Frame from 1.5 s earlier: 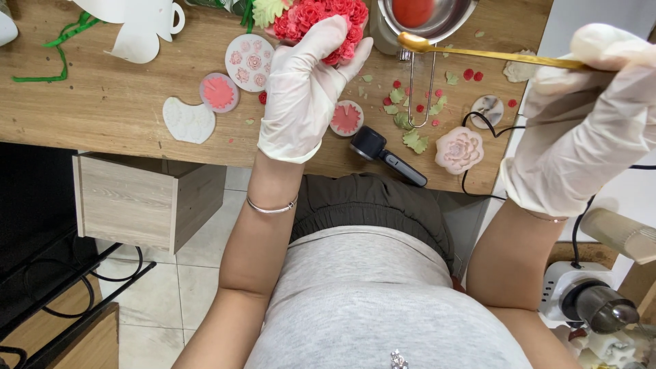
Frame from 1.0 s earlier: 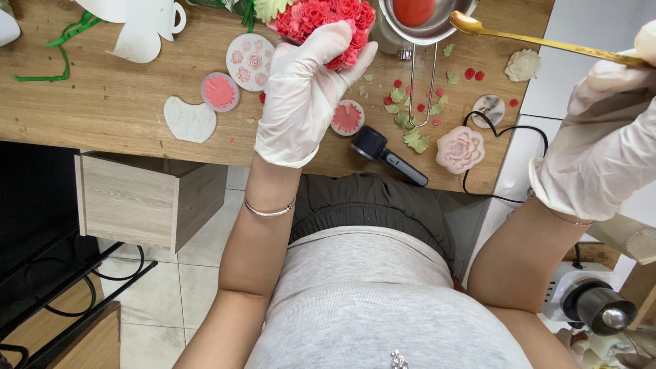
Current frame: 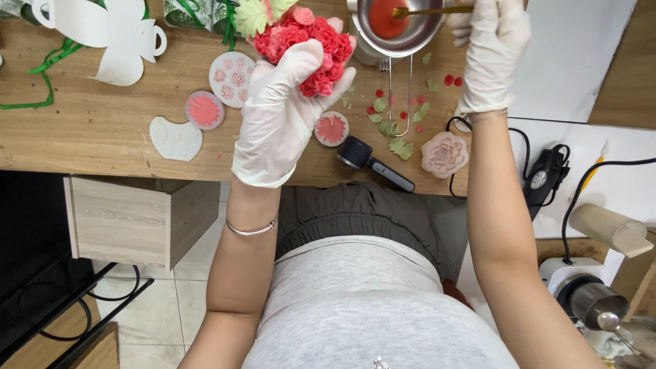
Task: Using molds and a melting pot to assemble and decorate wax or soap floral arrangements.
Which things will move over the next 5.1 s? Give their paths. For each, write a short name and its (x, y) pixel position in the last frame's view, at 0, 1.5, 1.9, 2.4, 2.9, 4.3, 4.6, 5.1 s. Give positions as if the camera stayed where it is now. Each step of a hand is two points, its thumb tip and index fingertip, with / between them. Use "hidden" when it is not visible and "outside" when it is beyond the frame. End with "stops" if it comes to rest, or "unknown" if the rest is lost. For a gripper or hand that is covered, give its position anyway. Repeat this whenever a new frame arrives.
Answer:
red rose-covered wax piece with green leaves: (302, 43) (314, 49) (318, 50) (322, 50) (322, 47) (332, 52) (332, 60) (331, 68)
long gold spoon: (446, 10) (444, 69) (438, 83) (421, 98) (429, 97) (538, 46) (485, 34) (456, 29)
left hand: (307, 55)/(314, 25) (316, 59)/(326, 40) (318, 61)/(327, 55) (326, 60)/(342, 53) (327, 57)/(346, 43) (337, 69)/(353, 35) (314, 56)/(338, 29) (324, 77)/(341, 47)
right hand: outside (589, 89)/(541, 83) (556, 123)/(530, 88) (502, 168)/(477, 114) (503, 177)/(489, 116) (629, 77)/(583, 85) (578, 38)/(550, 42) (502, 13)/(490, 21)

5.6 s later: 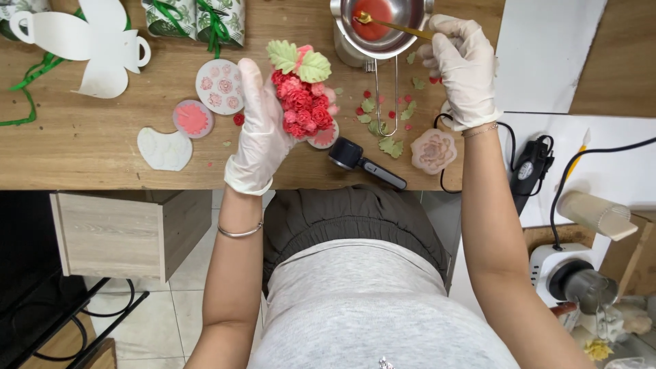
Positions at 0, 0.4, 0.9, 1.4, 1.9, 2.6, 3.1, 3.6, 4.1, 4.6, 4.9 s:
red rose-covered wax piece with green leaves: (302, 92) (288, 107) (315, 107) (338, 102) (342, 109) (344, 107) (334, 104) (373, 101) (374, 106) (381, 108) (373, 116)
long gold spoon: (400, 28) (416, 21) stops
small red wax rose: (434, 79) (434, 79) (434, 79) (434, 79) (434, 79) (434, 79) (434, 79) (433, 76) (433, 74) (408, 117) (394, 129)
left hand: (237, 60)/(310, 56) (231, 75)/(294, 78) (259, 74)/(325, 85) (288, 69)/(348, 73) (301, 78)/(353, 72) (306, 76)/(355, 73) (296, 72)/(342, 75) (335, 70)/(373, 68) (335, 82)/(375, 77) (350, 83)/(387, 78) (339, 91)/(384, 82)
right hand: (441, 34)/(439, 28) (403, 96)/(405, 88) (386, 92)/(394, 88) (390, 104)/(395, 89) (369, 114)/(373, 107) (375, 112)/(377, 106) (389, 108)/(386, 106) (431, 78)/(436, 73) (427, 80)/(437, 72) (402, 124)/(412, 112) (384, 135)/(396, 121)

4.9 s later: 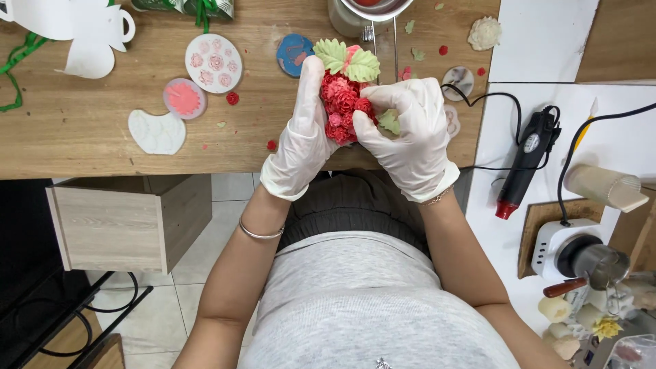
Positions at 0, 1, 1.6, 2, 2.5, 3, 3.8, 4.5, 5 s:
red rose-covered wax piece with green leaves: (345, 92) (321, 98) (307, 92) (293, 87) (282, 83) (274, 76) (275, 47) (273, 41) (274, 40)
long gold spoon: outside outside outside outside outside outside (373, 51) (368, 51) (364, 46)
small red wax rose: (362, 106) (341, 124) hidden hidden hidden hidden hidden hidden hidden
left hand: (304, 65)/(357, 53) (328, 105)/(335, 68) (311, 93)/(317, 54) (295, 89)/(307, 60) (279, 80)/(290, 57) (277, 75)/(279, 46) (281, 47)/(277, 15) (291, 42)/(270, 5) (290, 40)/(271, 3)
right hand: (358, 113)/(368, 98) (339, 128)/(348, 114) (395, 90)/(397, 75) (433, 17)/(465, 10) outside outside (468, 26)/(429, 45) (462, 34)/(424, 52) (460, 27)/(416, 51)

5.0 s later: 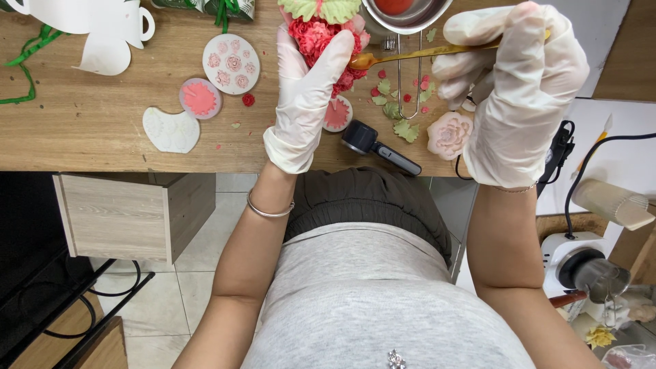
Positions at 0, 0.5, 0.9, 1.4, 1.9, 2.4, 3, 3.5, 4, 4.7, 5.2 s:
red rose-covered wax piece with green leaves: (326, 39) (336, 51) (333, 59) (343, 57) (348, 66) (350, 66) (346, 67) (349, 65) (358, 70) (342, 66) (339, 62)
long gold spoon: hidden outside outside (479, 15) (397, 88) (357, 99) (402, 92) (429, 87) hidden hidden hidden
left hand: (343, 40)/(325, 3) (340, 45)/(342, 11) (339, 65)/(335, 12) (364, 91)/(344, 32) (375, 100)/(347, 37) (379, 102)/(346, 37) (378, 102)/(339, 41) (379, 102)/(341, 40) (383, 102)/(345, 37) (370, 93)/(331, 28) (366, 89)/(331, 33)
right hand: (535, 36)/(476, 56) outside outside (604, 7)/(549, 38) (579, 39)/(505, 68) (552, 33)/(494, 58) unknown

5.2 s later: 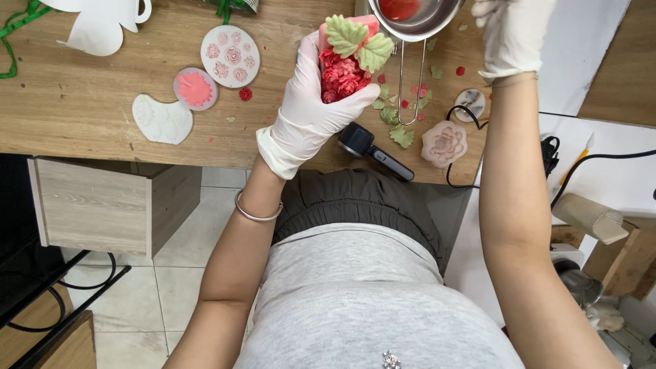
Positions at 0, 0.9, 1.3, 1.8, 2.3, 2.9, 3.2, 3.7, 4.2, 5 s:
red rose-covered wax piece with green leaves: (350, 62) (356, 58) (353, 54) (335, 56) (333, 54) (326, 56) (328, 54) (334, 49) (334, 52) (330, 57)
long gold spoon: hidden (451, 47) (520, 56) (569, 20) (523, 6) (419, 1) (431, 11) (458, 34) (437, 32) (453, 9)
left hand: (374, 91)/(343, 32) (381, 88)/(344, 27) (379, 86)/(347, 38) (352, 61)/(352, 19) (341, 48)/(346, 13) (322, 45)/(337, 16) (295, 28)/(335, 11) (330, 37)/(338, 1) (342, 46)/(339, 2) (340, 48)/(345, 13)
right hand: outside (552, 13)/(503, 34) (652, 76)/(579, 65) outside/(609, 63) (643, 16)/(577, 39) outside outside (582, 11)/(521, 41) (573, 5)/(524, 25) (609, 0)/(556, 20)

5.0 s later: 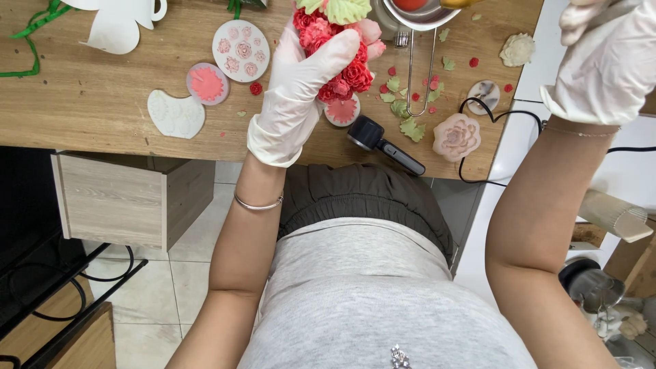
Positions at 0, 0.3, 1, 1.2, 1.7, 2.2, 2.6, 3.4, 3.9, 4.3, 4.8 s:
red rose-covered wax piece with green leaves: (334, 47) (332, 47) (334, 46) (334, 43) (321, 42) (337, 62) (358, 64) (384, 70) (405, 68) (396, 66) (387, 84)
long gold spoon: (461, 2) outside outside outside outside stops
small red wax rose: (474, 62) (474, 62) (474, 62) (474, 62) (474, 62) (474, 62) (474, 62) (474, 62) (508, 25) hidden hidden
left hand: (344, 38)/(350, 3) (347, 43)/(345, 3) (291, 6)/outside (250, 6)/(347, 5) (234, 32)/(317, 2) (251, 53)/(342, 28) (273, 54)/(353, 42) (314, 41)/(381, 37) (345, 37)/(405, 32) (357, 44)/(398, 39) (349, 46)/(385, 42)
right hand: outside/(568, 7) outside outside outside/(480, 0) (486, 68)/(525, 43) (345, 115)/(402, 29) (371, 105)/(432, 31) (484, 47)/(494, 36) (503, 30)/(513, 23) (406, 76)/(416, 57) (384, 79)/(410, 40)

